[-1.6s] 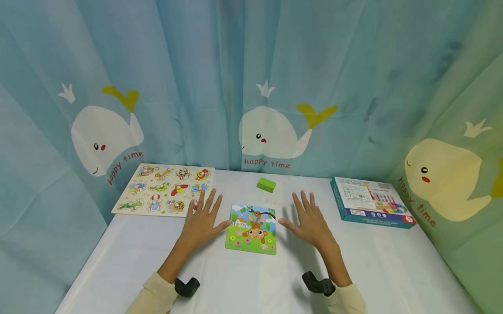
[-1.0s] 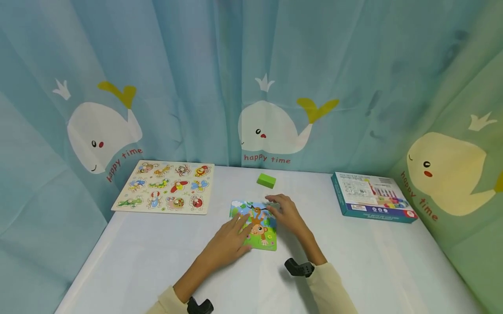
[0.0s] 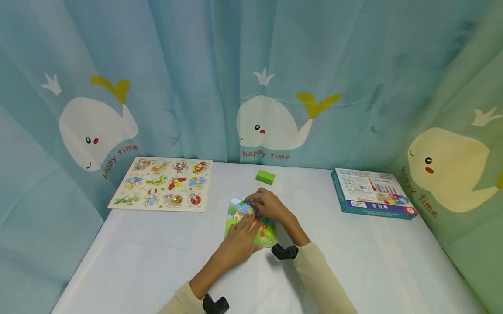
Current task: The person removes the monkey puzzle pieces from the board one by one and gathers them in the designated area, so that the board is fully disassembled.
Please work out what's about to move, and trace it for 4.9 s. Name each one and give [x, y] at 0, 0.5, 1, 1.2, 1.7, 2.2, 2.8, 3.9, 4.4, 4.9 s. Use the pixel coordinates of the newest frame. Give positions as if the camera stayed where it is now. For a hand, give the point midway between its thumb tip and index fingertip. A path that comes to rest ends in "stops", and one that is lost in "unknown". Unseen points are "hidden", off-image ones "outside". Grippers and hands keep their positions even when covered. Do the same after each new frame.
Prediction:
right hand: [258, 202] [253, 201] [250, 201] [248, 201] [244, 201] [245, 200] [245, 201] [242, 200] [244, 200] [250, 197]

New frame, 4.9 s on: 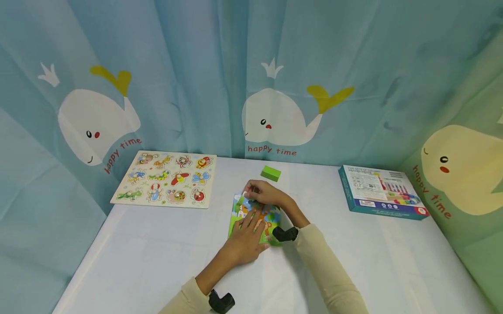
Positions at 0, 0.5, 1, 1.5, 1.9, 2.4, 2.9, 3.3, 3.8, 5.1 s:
puzzle piece with cloud and tree: [248, 198] [256, 192] [280, 200] [293, 211] [294, 210] [295, 210] [294, 211] [294, 210] [295, 210] hidden
right hand: [255, 195] [267, 185] [292, 196] [304, 207] [306, 207] [303, 210] [302, 213] [302, 213] [303, 211] [272, 200]

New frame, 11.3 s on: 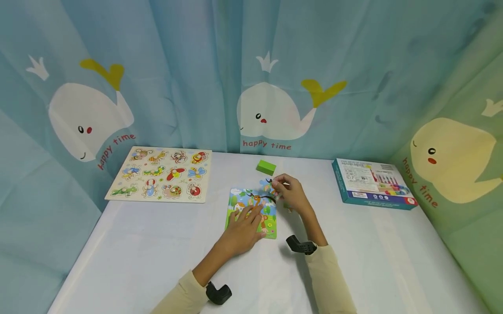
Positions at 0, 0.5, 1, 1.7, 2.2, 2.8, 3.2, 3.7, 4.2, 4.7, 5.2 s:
puzzle piece with monkey tail: [267, 186] [294, 190] [309, 203] stops
right hand: [282, 182] [310, 187] [324, 198] [324, 201] [323, 206] [324, 206] [324, 205] [297, 197] [270, 198] stops

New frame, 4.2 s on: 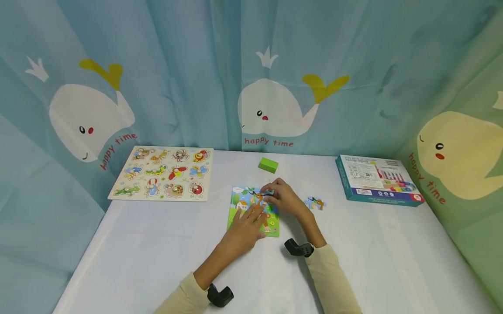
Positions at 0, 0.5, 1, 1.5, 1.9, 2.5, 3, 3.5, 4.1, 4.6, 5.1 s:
puzzle piece with dark branch: [269, 199] [269, 199] [269, 199] [268, 197] [267, 196] [265, 195] [267, 195] [270, 195] [287, 188] [321, 187] [338, 205]
right hand: [272, 196] [270, 196] [270, 195] [271, 193] [272, 194] [271, 193] [270, 194] [275, 192] [297, 182] [334, 184] [353, 200]

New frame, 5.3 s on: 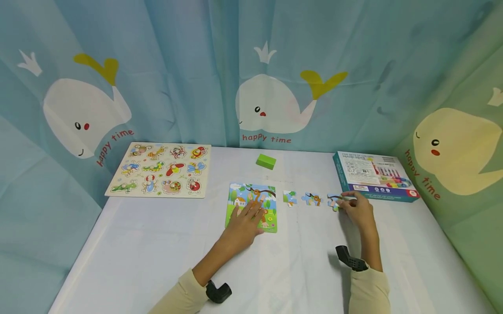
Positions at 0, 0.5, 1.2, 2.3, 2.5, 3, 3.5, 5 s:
right hand: [350, 197] [349, 200] [346, 202] [346, 201] [334, 195] [268, 190] [251, 195] [251, 197]

